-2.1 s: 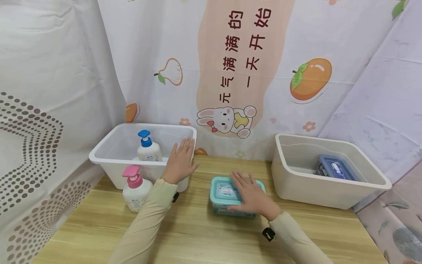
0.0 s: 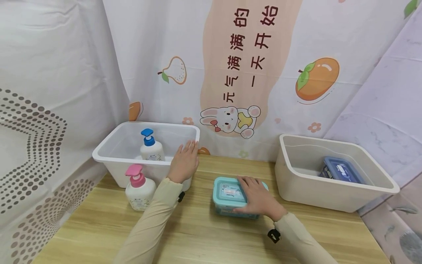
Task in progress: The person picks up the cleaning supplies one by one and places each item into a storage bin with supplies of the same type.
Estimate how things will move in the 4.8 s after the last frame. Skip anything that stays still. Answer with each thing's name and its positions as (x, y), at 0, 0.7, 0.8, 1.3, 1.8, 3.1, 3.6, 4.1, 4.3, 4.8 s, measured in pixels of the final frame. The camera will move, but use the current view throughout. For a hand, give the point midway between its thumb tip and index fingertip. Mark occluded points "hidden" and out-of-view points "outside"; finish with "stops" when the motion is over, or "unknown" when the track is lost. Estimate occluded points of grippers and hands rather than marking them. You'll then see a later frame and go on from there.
teal lidded plastic box: (239, 197) (240, 198) (240, 198) (241, 202) (241, 206) (242, 209) (245, 206) (257, 203) (263, 199) (271, 188)
right hand: (233, 195) (234, 198) (234, 199) (236, 206) (235, 207) (236, 211) (239, 209) (252, 205) (259, 202) (267, 188)

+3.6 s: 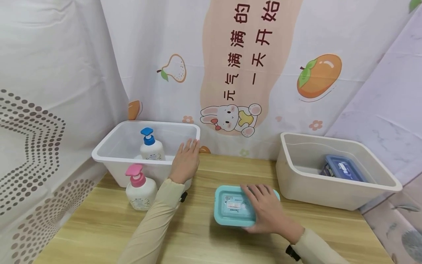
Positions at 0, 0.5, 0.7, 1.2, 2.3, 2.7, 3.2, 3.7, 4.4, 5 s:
teal lidded plastic box: (246, 206) (258, 203) (265, 199) (273, 188) (292, 148) (299, 144) (309, 137) (317, 138) (323, 144) (319, 151)
right hand: (240, 209) (254, 205) (260, 202) (269, 188) (290, 150) (299, 144) (311, 138) (317, 137) (321, 142) (320, 148)

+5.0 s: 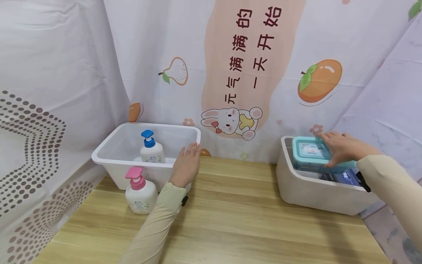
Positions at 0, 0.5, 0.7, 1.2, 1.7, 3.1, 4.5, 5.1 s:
teal lidded plastic box: (320, 155) (315, 158) (313, 159) (312, 160) (308, 162) (306, 165) (316, 165) (316, 165)
right hand: (320, 152) (316, 158) (314, 159) (311, 159) (309, 162) (305, 168) (303, 152) (308, 152)

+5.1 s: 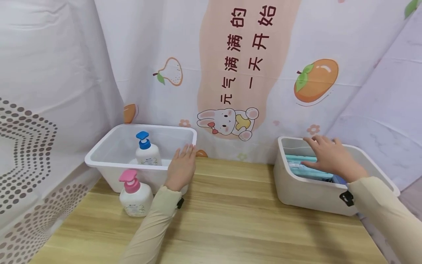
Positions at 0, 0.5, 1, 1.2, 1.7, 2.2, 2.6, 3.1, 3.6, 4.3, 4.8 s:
right hand: (304, 153) (292, 161) (286, 167) (285, 170) (284, 170) (280, 166) stops

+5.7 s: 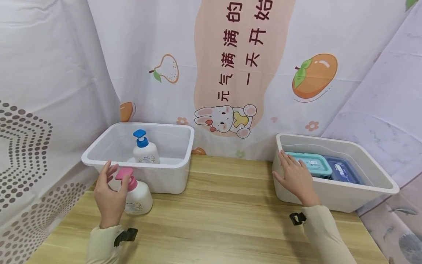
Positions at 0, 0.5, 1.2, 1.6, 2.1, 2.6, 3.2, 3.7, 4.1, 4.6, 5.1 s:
left hand: (114, 168) (115, 173) (126, 182) (128, 182) (128, 182) (133, 179) (134, 174) stops

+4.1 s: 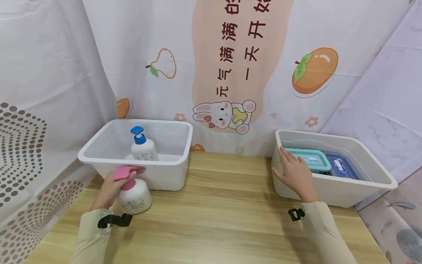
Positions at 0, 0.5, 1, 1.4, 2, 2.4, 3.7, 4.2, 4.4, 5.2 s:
white bottle with pink pump: (134, 194) (134, 193) (134, 193) (133, 194) (135, 196) (137, 196) (136, 173) (135, 158) (134, 150) (139, 131)
left hand: (134, 171) (136, 171) (135, 171) (135, 171) (136, 171) (140, 169) (139, 138) (138, 118) (137, 111) (148, 91)

